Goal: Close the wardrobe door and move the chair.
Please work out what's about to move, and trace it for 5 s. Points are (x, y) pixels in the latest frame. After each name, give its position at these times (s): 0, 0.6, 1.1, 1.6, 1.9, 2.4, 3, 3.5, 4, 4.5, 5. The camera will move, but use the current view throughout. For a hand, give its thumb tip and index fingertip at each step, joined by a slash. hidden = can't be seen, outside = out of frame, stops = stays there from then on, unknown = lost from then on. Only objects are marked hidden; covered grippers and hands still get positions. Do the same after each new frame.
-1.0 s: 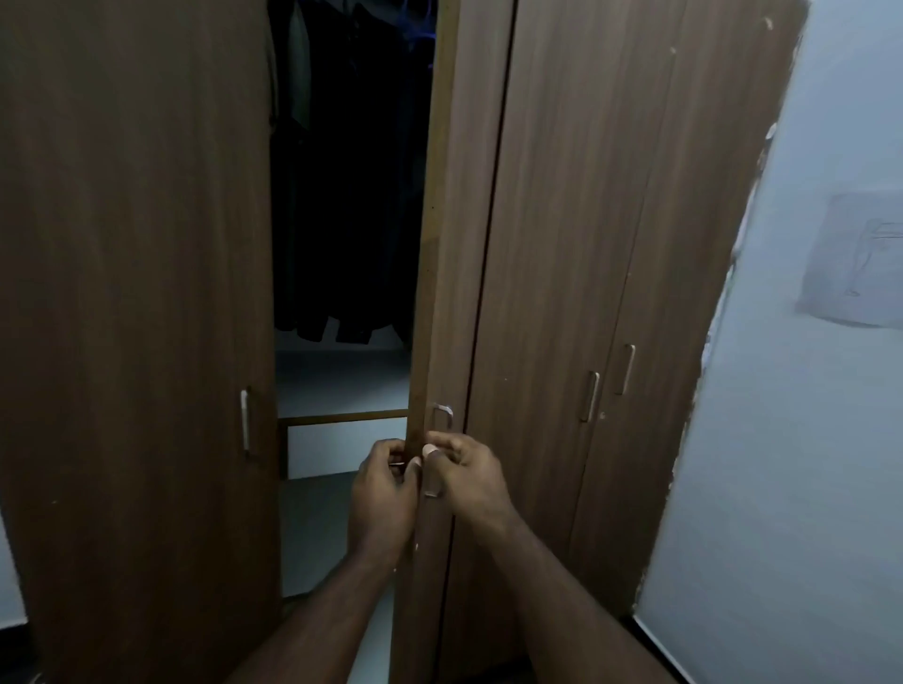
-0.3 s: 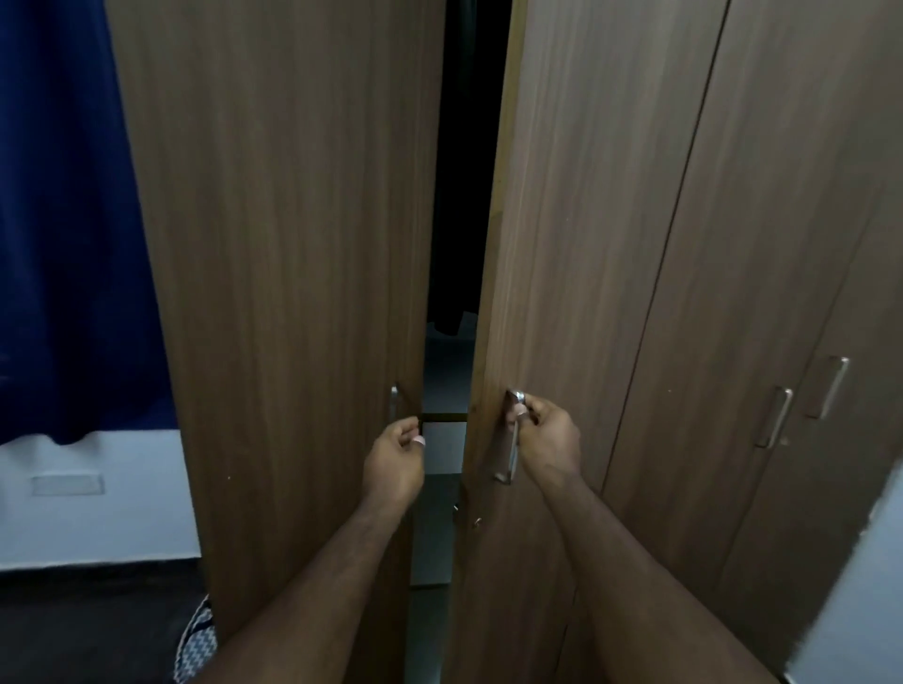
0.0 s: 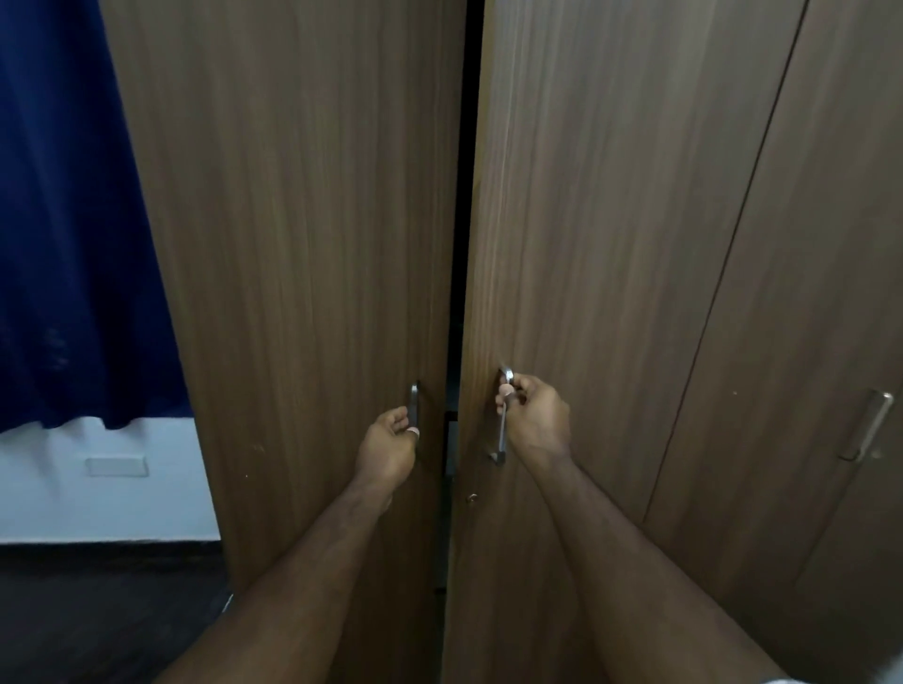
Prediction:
brown wooden wardrobe door with keyhole: (586, 324) (568, 321) (559, 326) (561, 339) (561, 339) (555, 338) (560, 337) (548, 318) stops
left hand: (412, 430)/(402, 408) (412, 400)/(415, 401) (383, 371)/(418, 393) (413, 395)/(421, 401) (410, 400)/(419, 405) (413, 391)/(423, 396) (415, 384)/(410, 383) (475, 391)/(465, 348) (636, 460)/(623, 396) outside unknown
right hand: (510, 386)/(499, 387) (484, 361)/(479, 366) (482, 363)/(478, 359) (488, 370)/(481, 368) (485, 365)/(478, 362) (480, 358)/(475, 358) (483, 358)/(481, 359) (502, 399)/(533, 356) (646, 463)/(693, 420) outside unknown

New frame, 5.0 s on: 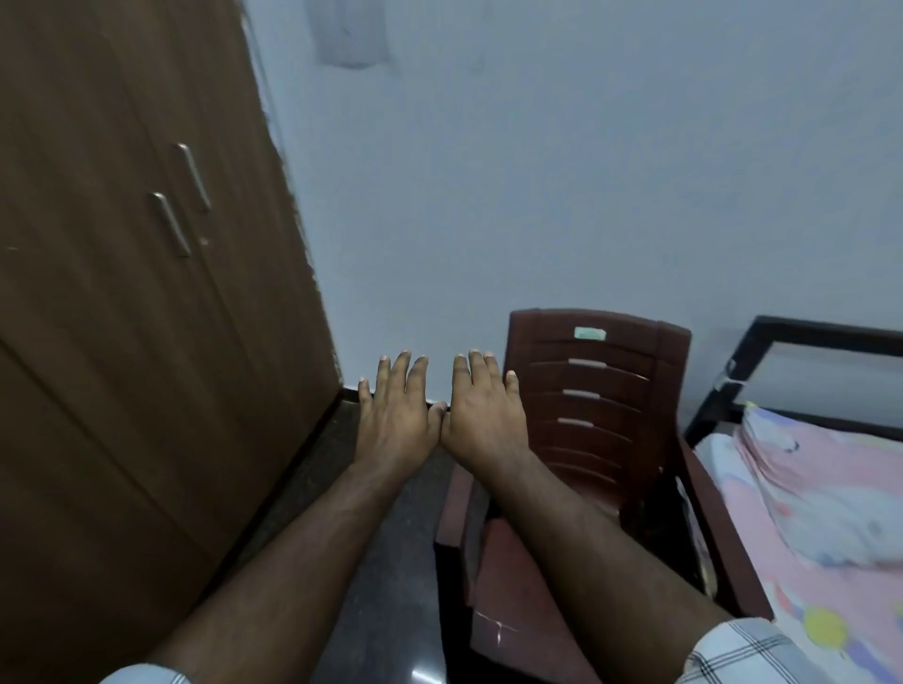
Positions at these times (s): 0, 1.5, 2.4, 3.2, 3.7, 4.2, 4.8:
maroon plastic armchair: (578, 494) (592, 455) (590, 415) (568, 344) (566, 345) (567, 346) (567, 355)
left hand: (439, 398)/(418, 352) (482, 515)/(462, 488) (475, 455)/(462, 428) (479, 374)/(471, 355) (481, 377)/(472, 353) (480, 377)/(474, 354) (478, 387)/(472, 363)
right hand: (445, 401)/(463, 354) (705, 539)/(719, 524) (697, 478)/(711, 469) (653, 393)/(663, 388) (652, 400)/(662, 394) (653, 401)/(662, 397) (653, 406)/(672, 399)

